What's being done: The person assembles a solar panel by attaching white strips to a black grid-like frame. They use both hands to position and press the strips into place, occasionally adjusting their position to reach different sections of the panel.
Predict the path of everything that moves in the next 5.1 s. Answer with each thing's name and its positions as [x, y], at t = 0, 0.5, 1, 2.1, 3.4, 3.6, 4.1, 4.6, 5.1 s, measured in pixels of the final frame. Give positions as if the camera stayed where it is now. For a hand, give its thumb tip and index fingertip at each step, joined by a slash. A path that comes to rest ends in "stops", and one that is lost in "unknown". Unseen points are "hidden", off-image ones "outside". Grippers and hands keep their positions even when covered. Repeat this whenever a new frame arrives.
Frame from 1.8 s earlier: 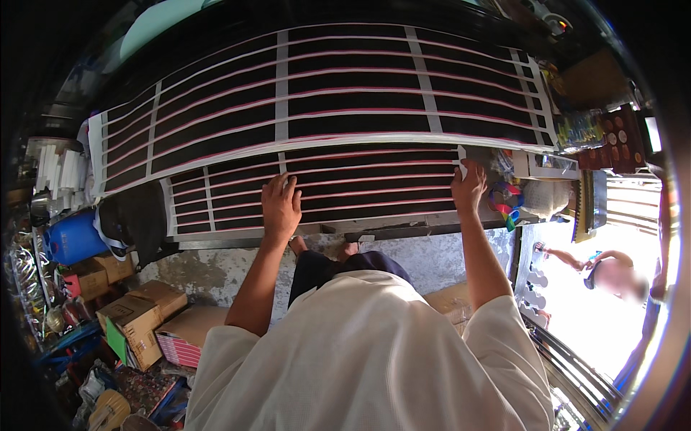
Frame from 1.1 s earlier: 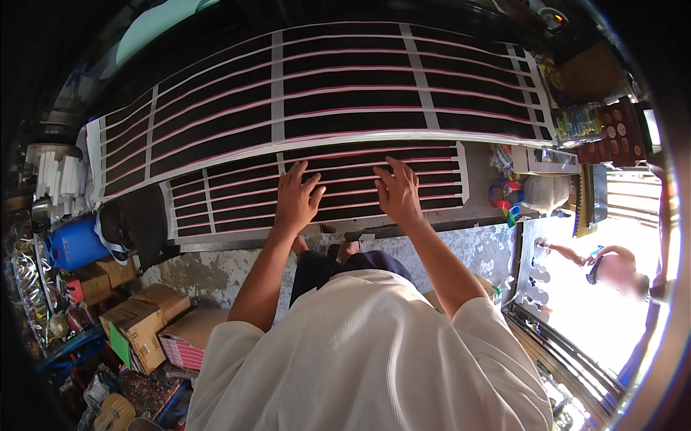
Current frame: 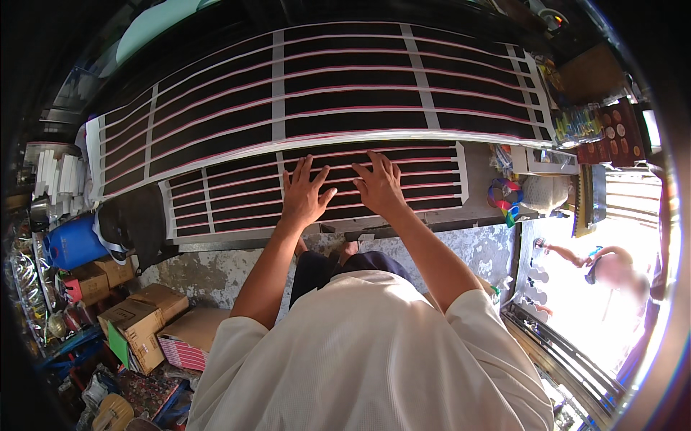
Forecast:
black sheet with pink and white stripes: [326, 183] [326, 183] [327, 185] [328, 183] [314, 190] [328, 188] stops
left hand: [335, 191]/[326, 168] [335, 192]/[326, 167] [335, 192]/[326, 166] [335, 191]/[325, 165] [312, 179]/[295, 158] [330, 175]/[319, 155] [343, 174]/[332, 154] stops
right hand: [357, 181]/[355, 165] [431, 158]/[444, 150] [451, 155]/[457, 154] [451, 154]/[455, 154] [450, 143]/[456, 136] [449, 140]/[457, 133] [451, 143]/[459, 134] [451, 146]/[461, 138] [456, 144]/[460, 142]

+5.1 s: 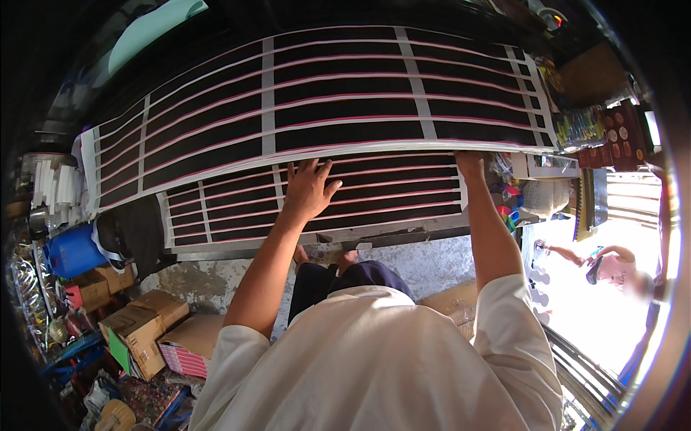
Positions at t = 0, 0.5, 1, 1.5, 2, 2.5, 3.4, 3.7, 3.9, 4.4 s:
roll of white tape: hidden hidden [90, 201] [84, 210] [300, 279] [393, 257] [379, 254] [377, 255] [369, 252] [376, 271]
black sheet with pink and white stripes: [330, 194] [310, 189] stops
left hand: [338, 185]/[327, 163] [244, 245]/[231, 234] [135, 222]/[119, 218] [96, 222]/[89, 220] [293, 301]/[291, 293] [383, 284]/[383, 275] [382, 266]/[380, 262] [370, 263]/[373, 265] [359, 260]/[363, 265] [373, 262]/[367, 262]
right hand: [455, 149]/[459, 147] [446, 229]/[448, 226] [383, 285]/[384, 280] [371, 309]/[374, 303] [359, 286]/[361, 261] [402, 250]/[395, 229] [389, 207]/[389, 204] [387, 187]/[388, 183] [374, 186]/[374, 182] [387, 170]/[387, 167]

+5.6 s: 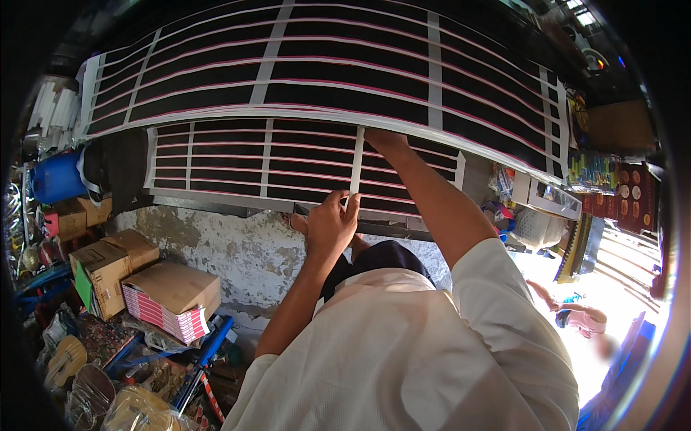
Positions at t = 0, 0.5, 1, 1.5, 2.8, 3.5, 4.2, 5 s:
left hand: [358, 197]/[346, 195] [359, 199]/[346, 197] [357, 198]/[345, 198] [357, 205]/[349, 218] [351, 209]/[350, 234] [354, 209]/[345, 221] [353, 212]/[350, 219] [359, 218]/[356, 221]
right hand: [365, 124]/[364, 110] [363, 119]/[361, 103] [364, 127]/[362, 111] [354, 106]/[357, 86] [349, 180]/[354, 171] [354, 213]/[349, 198] [353, 210]/[344, 200] [350, 208]/[342, 201]

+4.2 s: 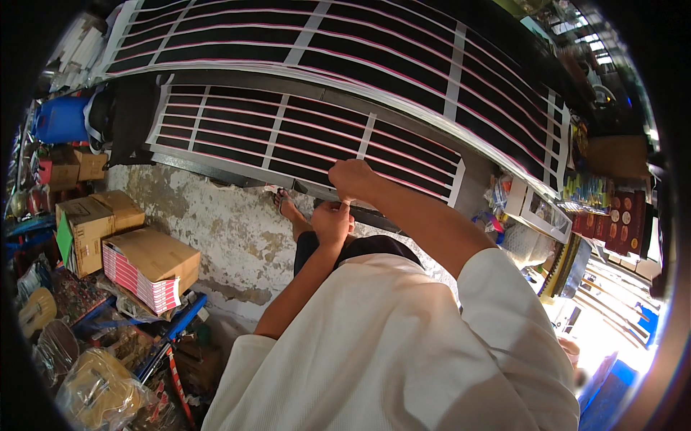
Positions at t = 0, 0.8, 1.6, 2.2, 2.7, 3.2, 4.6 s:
roll of white tape: hidden hidden [346, 231] [358, 224] [354, 230] [374, 228] [286, 59]
left hand: [349, 200]/[345, 207] [354, 208]/[351, 210] [346, 248]/[342, 217] [351, 241]/[347, 207] [347, 247]/[344, 215] [364, 244]/[369, 217] [290, 141]/[284, 122]
right hand: [349, 198]/[343, 187] [347, 196]/[340, 188] [376, 240]/[379, 234] [434, 224]/[438, 209] [441, 224]/[442, 209] [388, 228]/[393, 211] [445, 208]/[448, 203]

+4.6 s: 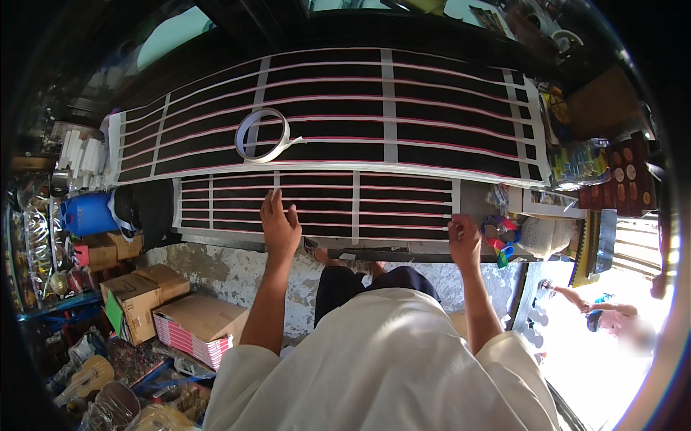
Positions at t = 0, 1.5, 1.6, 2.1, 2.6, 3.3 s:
left hand: [291, 205]/[280, 190] [312, 184]/[300, 173] [311, 184]/[299, 173] [311, 184]/[300, 174] [309, 177]/[302, 167] [348, 185]/[345, 169]
right hand: [451, 225]/[453, 218] [449, 225]/[452, 219] [449, 226]/[452, 220] [446, 229]/[449, 223] [442, 228]/[444, 223] [375, 180]/[375, 177]

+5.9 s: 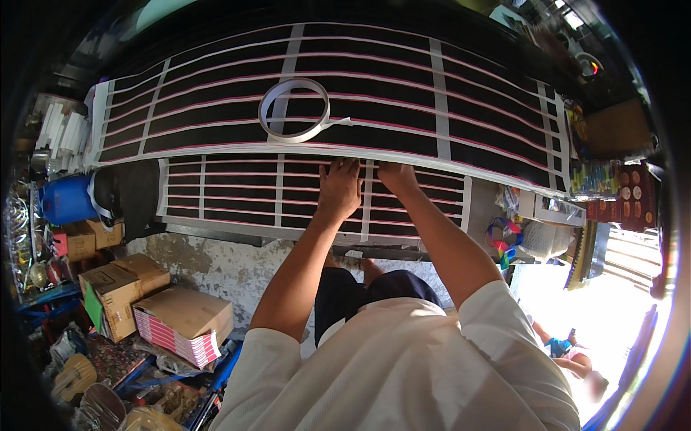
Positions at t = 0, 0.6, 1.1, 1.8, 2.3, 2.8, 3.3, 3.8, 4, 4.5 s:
right hand: [383, 165]/[381, 160] [383, 165]/[382, 161] [369, 164]/[371, 161] [386, 172]/[377, 164] [385, 182]/[376, 166] [383, 182]/[376, 163] [388, 185]/[382, 164] [385, 190]/[380, 165] stops

